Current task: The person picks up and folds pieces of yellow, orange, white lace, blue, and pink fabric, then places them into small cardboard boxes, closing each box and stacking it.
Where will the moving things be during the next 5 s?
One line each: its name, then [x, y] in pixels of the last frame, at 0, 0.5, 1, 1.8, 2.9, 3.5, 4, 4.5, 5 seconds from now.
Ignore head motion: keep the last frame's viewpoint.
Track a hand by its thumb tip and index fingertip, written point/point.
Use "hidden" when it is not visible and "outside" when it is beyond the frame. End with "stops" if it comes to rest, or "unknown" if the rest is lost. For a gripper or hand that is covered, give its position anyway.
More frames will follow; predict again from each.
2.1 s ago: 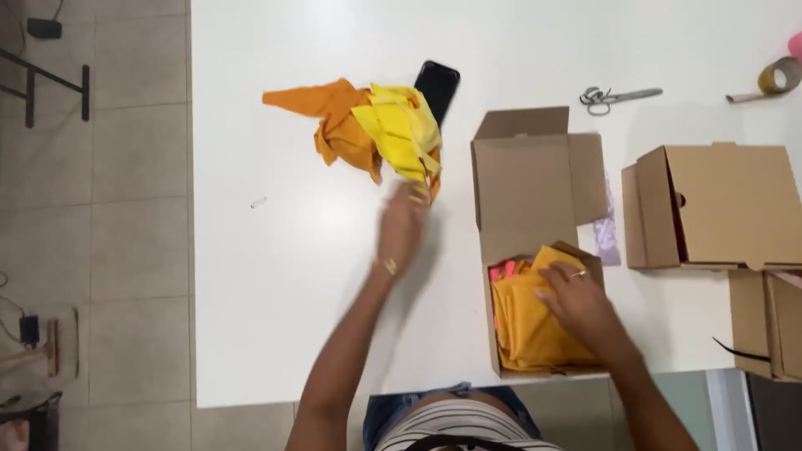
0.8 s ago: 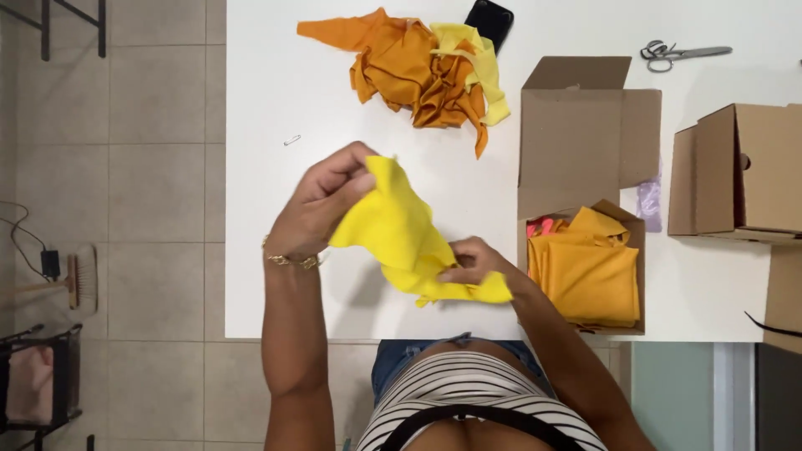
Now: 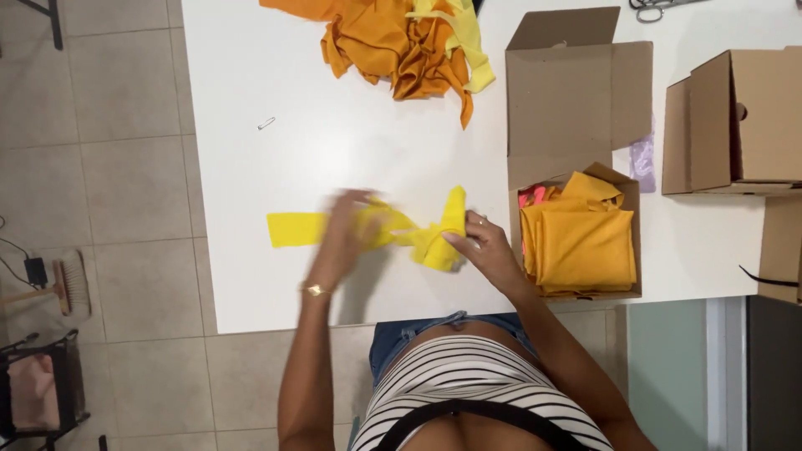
bright yellow fabric piece: [395, 229] [426, 252] [375, 179] [385, 220] [422, 212] [400, 201] [421, 209] [416, 192] [388, 183]
left hand: [381, 217]/[370, 194] [383, 211]/[397, 218] [282, 182]/[283, 168] [386, 269]/[403, 241] [415, 233]/[415, 218] [428, 211]/[381, 134] [411, 181]/[413, 178] [375, 165]/[380, 174] [348, 147]/[362, 153]
right hand: [443, 237]/[440, 239] [454, 261]/[458, 248] [515, 179]/[519, 172] [491, 205]/[487, 190] [445, 243]/[436, 237] [439, 192]/[442, 184] [464, 208]/[455, 203] [463, 215]/[458, 208] [439, 198]/[446, 185]

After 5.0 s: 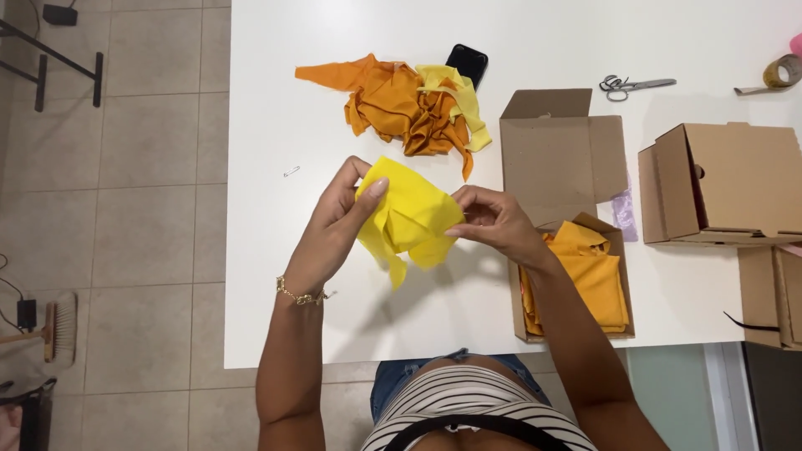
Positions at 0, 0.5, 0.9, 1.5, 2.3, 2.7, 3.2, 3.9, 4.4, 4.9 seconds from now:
bright yellow fabric piece: [409, 215] [413, 233] [445, 197] [446, 193] [679, 303] [586, 295] [580, 284] stops
smaller orange fabric piece: [436, 127] [436, 127] [436, 127] [436, 127] [436, 127] [436, 127] [436, 127] [449, 196] [419, 272] [413, 265]
left hand: [379, 184]/[388, 191] [374, 184]/[379, 189] [465, 228]/[452, 216] [437, 173]/[444, 154] [675, 299]/[691, 278] [570, 280]/[568, 273] [485, 205]/[493, 185] [434, 221]/[433, 217] [393, 225]/[390, 216] [375, 233]/[394, 252]
right hand: [448, 233]/[454, 223] [455, 238]/[451, 229] [457, 180]/[465, 184] [434, 270]/[425, 225] [670, 310]/[639, 277] [648, 320]/[664, 285] [532, 304]/[549, 258] [458, 261]/[470, 210] [441, 279]/[442, 271] [447, 329]/[478, 314]

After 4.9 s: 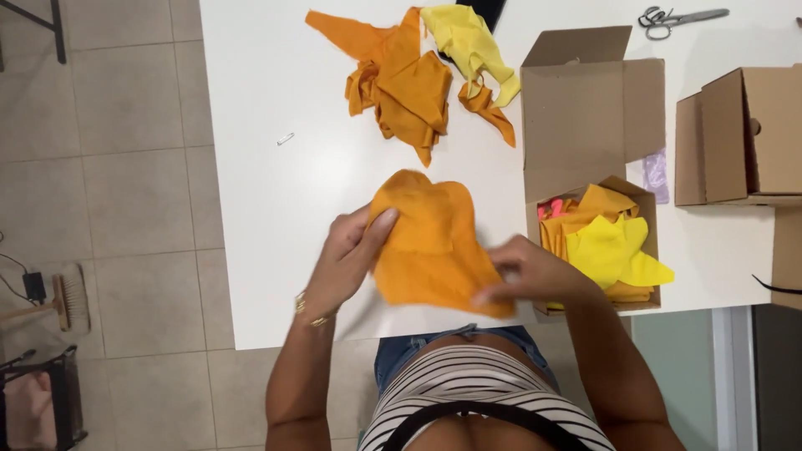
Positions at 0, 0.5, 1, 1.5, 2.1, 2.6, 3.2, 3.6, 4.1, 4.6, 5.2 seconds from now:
smaller orange fabric piece: [429, 244] [405, 196] [399, 230] [425, 217] [407, 231] [529, 198] [624, 262] [618, 245] [616, 240] [622, 257] [622, 257]
long orange fabric piece: [401, 81] [401, 81] [401, 81] [401, 81] [401, 81] [401, 81] [401, 81] [401, 81] [407, 63] [486, 109] [414, 138]
left hand: [386, 213]/[408, 232] [346, 153]/[356, 141] [322, 196]/[339, 216] [386, 222]/[398, 222] [360, 219]/[412, 203] [532, 193]/[539, 190] [614, 261]/[603, 251] [581, 249]/[591, 211] [423, 106]/[429, 101] [490, 114]/[489, 92] [316, 88]/[324, 65]
right hand: [468, 311]/[501, 293] [456, 206]/[463, 199] [457, 249]/[448, 249] [431, 194]/[434, 192] [393, 215]/[380, 201] [537, 229]/[568, 172] [653, 268]/[666, 252] [591, 255]/[595, 217] [604, 245]/[598, 215] [503, 110]/[508, 74] [556, 119]/[551, 114]

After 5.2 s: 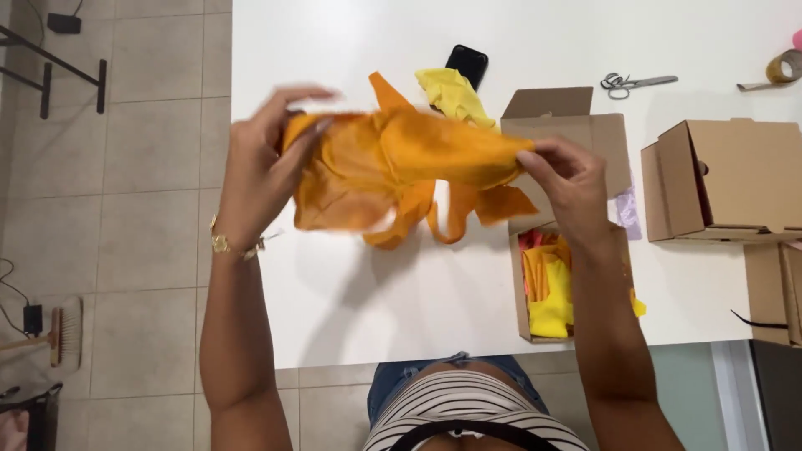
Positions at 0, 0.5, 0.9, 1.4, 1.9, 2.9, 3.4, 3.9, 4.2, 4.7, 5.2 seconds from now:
long orange fabric piece: [401, 160] [404, 308] [408, 234] [390, 233] [407, 260] [665, 223] [635, 279] [626, 274] [609, 262] [639, 275] [639, 275]
pale yellow fabric with orange scrap: [454, 98] [454, 98] [454, 98] [454, 98] [454, 98] [454, 98] [454, 98] [454, 98] [454, 98] [464, 101] [575, 156]
left hand: [325, 120]/[332, 103] [352, 345]/[387, 324] [364, 236]/[356, 204] [398, 247]/[372, 230] [422, 281]/[420, 273] [606, 267]/[608, 222] [608, 322]/[644, 267] [596, 314]/[605, 249] [591, 294]/[599, 251] [467, 134]/[474, 106] [527, 171]/[554, 162]
right hand: [521, 153]/[518, 150] [508, 321]/[507, 322] [477, 223]/[485, 212] [393, 257]/[400, 236] [399, 248]/[390, 204] [630, 258]/[638, 239] [620, 283]/[617, 264] [624, 273]/[636, 246] [593, 278]/[607, 255] [629, 269]/[630, 253] [654, 272]/[655, 252]

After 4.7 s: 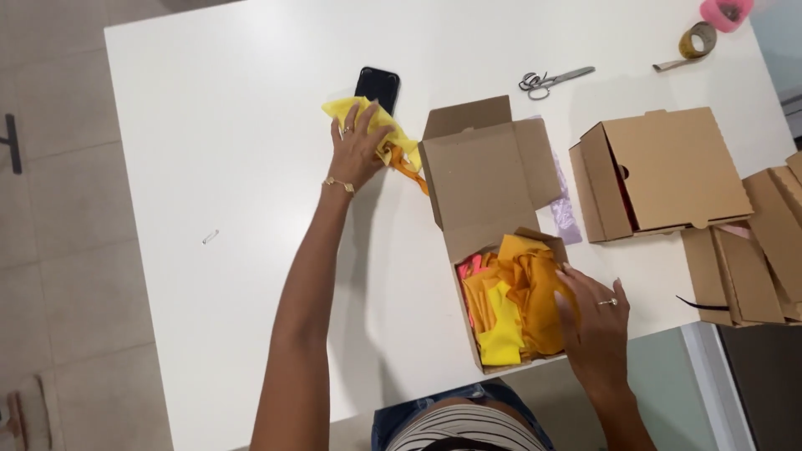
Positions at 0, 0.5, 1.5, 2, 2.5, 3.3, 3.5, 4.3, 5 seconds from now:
pale yellow fabric with orange scrap: [376, 129] [477, 197] [545, 283] [517, 285] [546, 298] [546, 298] hidden hidden hidden
cardboard box with hinged lid: [501, 257] [501, 257] [501, 257] [501, 257] [501, 259] [520, 290] [530, 296] [534, 314] [517, 311]
left hand: [390, 159]/[390, 130] [440, 209]/[463, 198] [554, 329]/[557, 280] [526, 329]/[538, 292] [528, 318]/[519, 297] [448, 274]/[447, 254] [467, 277]/[468, 258] [494, 311]/[484, 280] [500, 374]/[469, 334]
right hand: [558, 295]/[559, 274] [581, 296]/[579, 275] [582, 312]/[563, 288] [542, 275]/[537, 257] [526, 248]/[520, 253] [537, 259]/[537, 249] [569, 259]/[573, 243] [559, 328]/[565, 272] [567, 360]/[594, 313]

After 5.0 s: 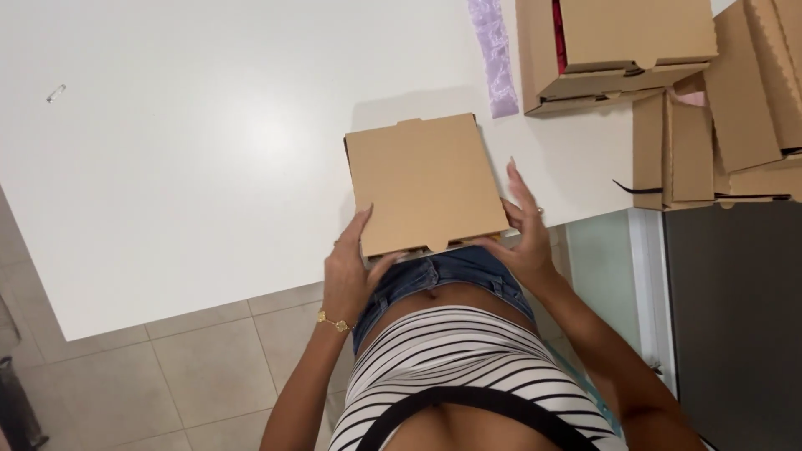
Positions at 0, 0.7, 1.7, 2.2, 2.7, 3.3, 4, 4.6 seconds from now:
cardboard box with hinged lid: [424, 185] [422, 182] [412, 182] [414, 180] [455, 162] outside outside outside
left hand: [401, 254]/[366, 210] [401, 251]/[362, 211] [389, 241]/[374, 213] [394, 231]/[360, 190] [433, 207]/[380, 161] [559, 77]/[499, 5] [650, 38]/outside outside
right hand: [474, 239]/[506, 186] [406, 256]/[427, 240] [473, 223]/[455, 202] [469, 216]/[479, 186] [512, 195]/[534, 157] [724, 65]/outside [739, 6]/outside [796, 217]/outside

